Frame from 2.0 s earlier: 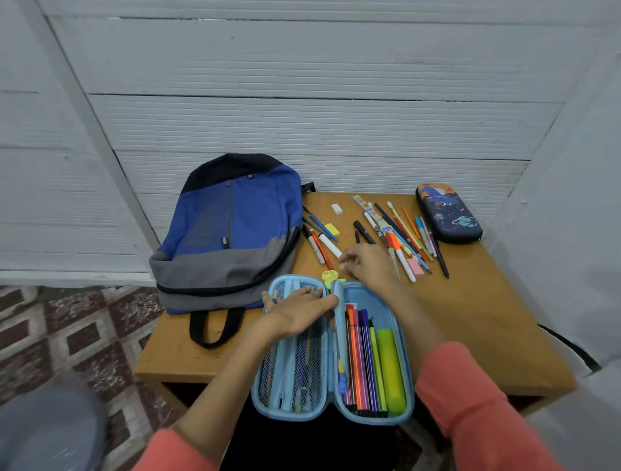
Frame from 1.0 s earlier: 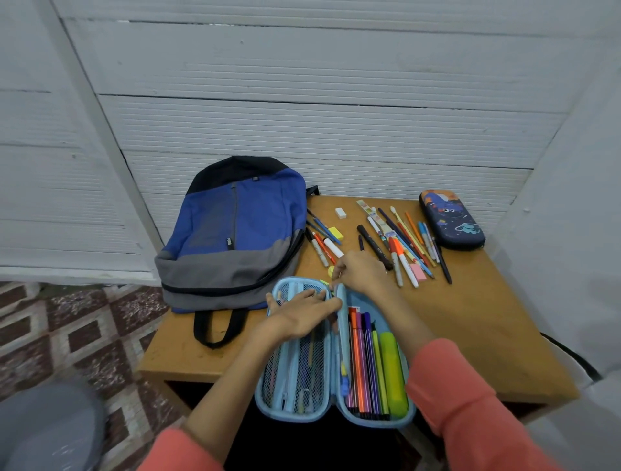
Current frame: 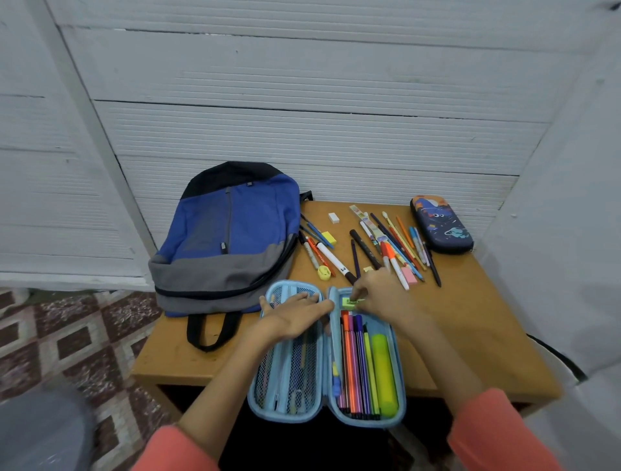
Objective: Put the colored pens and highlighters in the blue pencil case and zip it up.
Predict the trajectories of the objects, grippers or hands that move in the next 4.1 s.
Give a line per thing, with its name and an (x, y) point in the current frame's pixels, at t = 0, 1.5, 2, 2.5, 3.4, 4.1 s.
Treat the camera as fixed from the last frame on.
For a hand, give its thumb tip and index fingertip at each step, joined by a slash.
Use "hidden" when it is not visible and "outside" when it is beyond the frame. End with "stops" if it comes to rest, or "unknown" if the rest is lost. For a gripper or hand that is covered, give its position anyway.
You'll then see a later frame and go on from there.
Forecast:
yellow eraser: (328, 237) hidden (363, 277) (368, 303) stops
small cream eraser: (368, 270) (368, 270) (368, 270) (368, 270) (368, 270) (372, 308)
left hand: (334, 299)/(334, 319) (328, 302)/(322, 309) (329, 300)/(323, 298) stops
right hand: (354, 306)/(350, 297) (342, 252)/(345, 249) (356, 283)/(360, 275) (359, 309)/(370, 306) (377, 277)/(373, 271) (370, 310)/(368, 297)

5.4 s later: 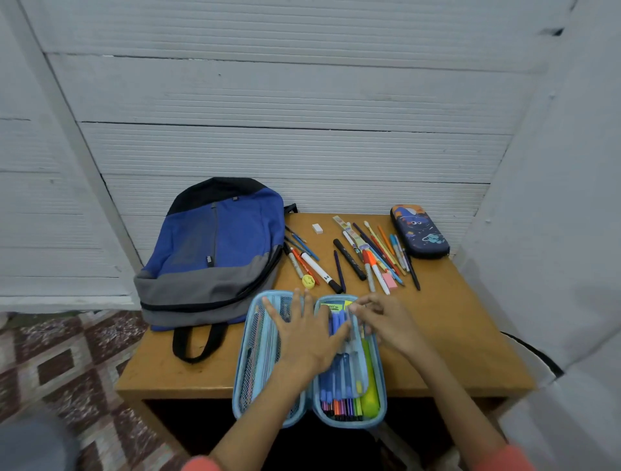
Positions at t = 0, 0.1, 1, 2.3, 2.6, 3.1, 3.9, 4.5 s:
blue space-print pencil case: (310, 360) (309, 360) (304, 351) (320, 340) (318, 334) stops
left hand: (353, 317)/(328, 317) (353, 330)/(330, 320) (251, 312)/(245, 327) (269, 348)/(264, 343) (256, 313)/(258, 312) (258, 300)/(279, 299) (260, 308)/(275, 309) (261, 298)/(261, 306)
right hand: (350, 306)/(351, 309) (349, 318)/(352, 315) (366, 328)/(370, 318) (352, 295)/(357, 291) (358, 317)/(364, 308) (308, 334)/(298, 308) (308, 340)/(298, 308) (307, 339)/(297, 308)

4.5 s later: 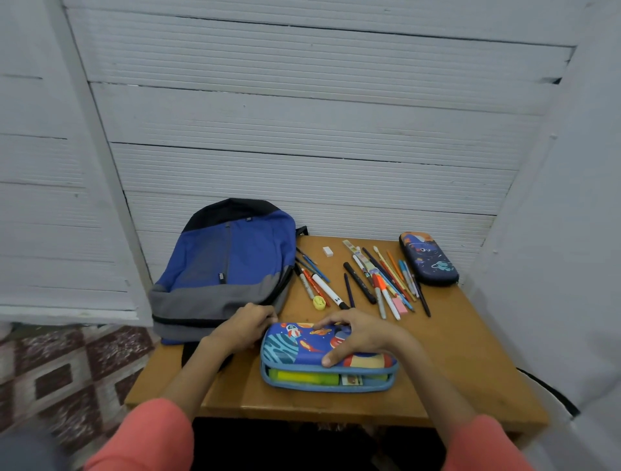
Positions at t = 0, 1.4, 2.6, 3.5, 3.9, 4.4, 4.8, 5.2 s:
left hand: (273, 317)/(272, 325) (253, 361)/(254, 361) (314, 392)/(314, 397) (323, 349)/(325, 320) stops
right hand: (321, 359)/(311, 328) (318, 362)/(311, 328) (316, 364)/(311, 328) (306, 392)/(323, 397) (300, 403)/(317, 409) (310, 388)/(323, 402) (336, 392)/(355, 406) (392, 389)/(414, 404)

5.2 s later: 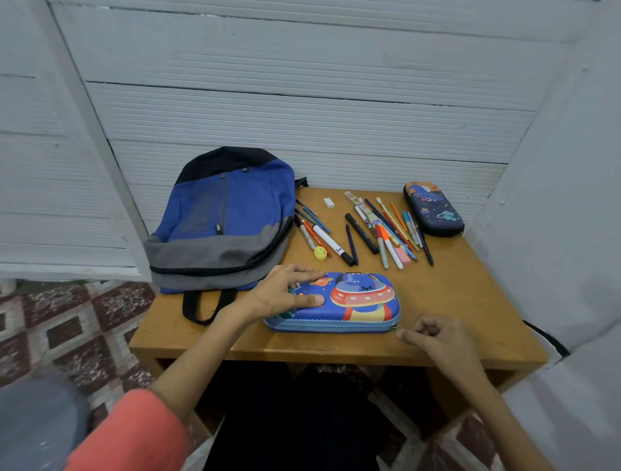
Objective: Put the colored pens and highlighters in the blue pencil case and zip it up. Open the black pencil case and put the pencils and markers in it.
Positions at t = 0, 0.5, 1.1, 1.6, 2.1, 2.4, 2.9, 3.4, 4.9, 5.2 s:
blue space-print pencil case: (332, 301) (333, 301) (333, 302) (335, 302) (334, 301) (333, 302) (279, 303) (207, 308) hidden hidden
left hand: (323, 296)/(325, 268) (324, 298)/(327, 269) (324, 298)/(328, 269) (326, 300)/(328, 270) (313, 288)/(298, 256) (293, 292)/(270, 279) (242, 297)/(228, 290) (157, 300)/(154, 294) (388, 179)/(374, 183) (411, 182)/(394, 183)
right hand: (394, 332)/(416, 345) (401, 321)/(416, 326) (391, 283)/(397, 287) (376, 276)/(381, 274) (391, 280)/(386, 274) (380, 283)/(383, 281) (324, 290)/(334, 279) (253, 293)/(269, 284) (442, 224)/(455, 214) (426, 222)/(450, 206)

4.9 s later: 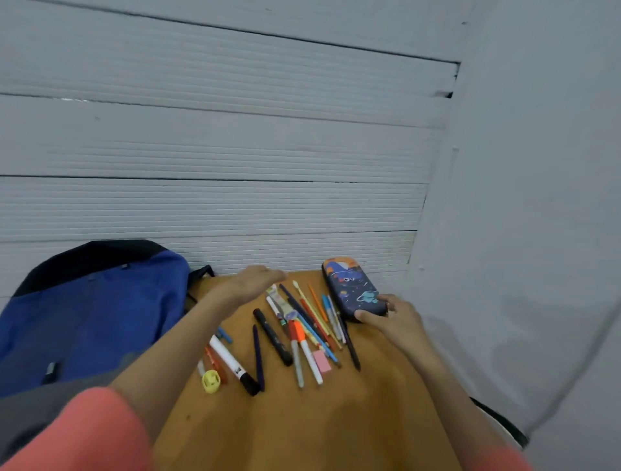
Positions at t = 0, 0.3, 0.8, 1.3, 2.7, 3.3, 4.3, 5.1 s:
black dinosaur-print pencil case: (353, 288) (351, 286) (350, 281) (305, 267) (258, 460) (265, 458) (265, 457) (261, 463)
left hand: (289, 270)/(279, 273) (323, 264)/(307, 265) (347, 279)/(336, 274) (279, 245)/(270, 245) (188, 457)/(162, 467) outside/(247, 400) outside/(247, 405) outside/(245, 409)
right hand: (358, 316)/(372, 300) (344, 310)/(368, 286) (345, 305)/(367, 277) (316, 307)/(326, 261) outside/(294, 394) (341, 403)/(310, 391) (365, 428)/(352, 431) outside

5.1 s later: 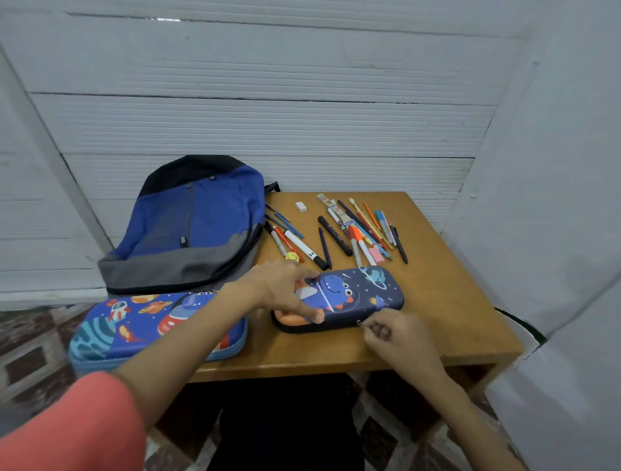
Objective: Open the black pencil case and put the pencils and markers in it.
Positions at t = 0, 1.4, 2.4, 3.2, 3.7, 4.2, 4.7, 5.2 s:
black dinosaur-print pencil case: (338, 299) (338, 305) (339, 305) (336, 305) (335, 305) (336, 305) (338, 306) (337, 313)
left hand: (323, 313)/(322, 272) (343, 314)/(344, 269) (342, 315)/(343, 270) (325, 319)/(312, 300) (323, 368)/(303, 365) (300, 347)/(283, 344) (336, 347)/(314, 292) (336, 358)/(328, 283)
right hand: (365, 331)/(365, 337) (375, 315)/(372, 316) (374, 375)/(375, 375) (344, 306)/(342, 315) (308, 293)/(338, 262) (309, 293)/(340, 262) (335, 285)/(343, 268) (380, 307)/(373, 281)

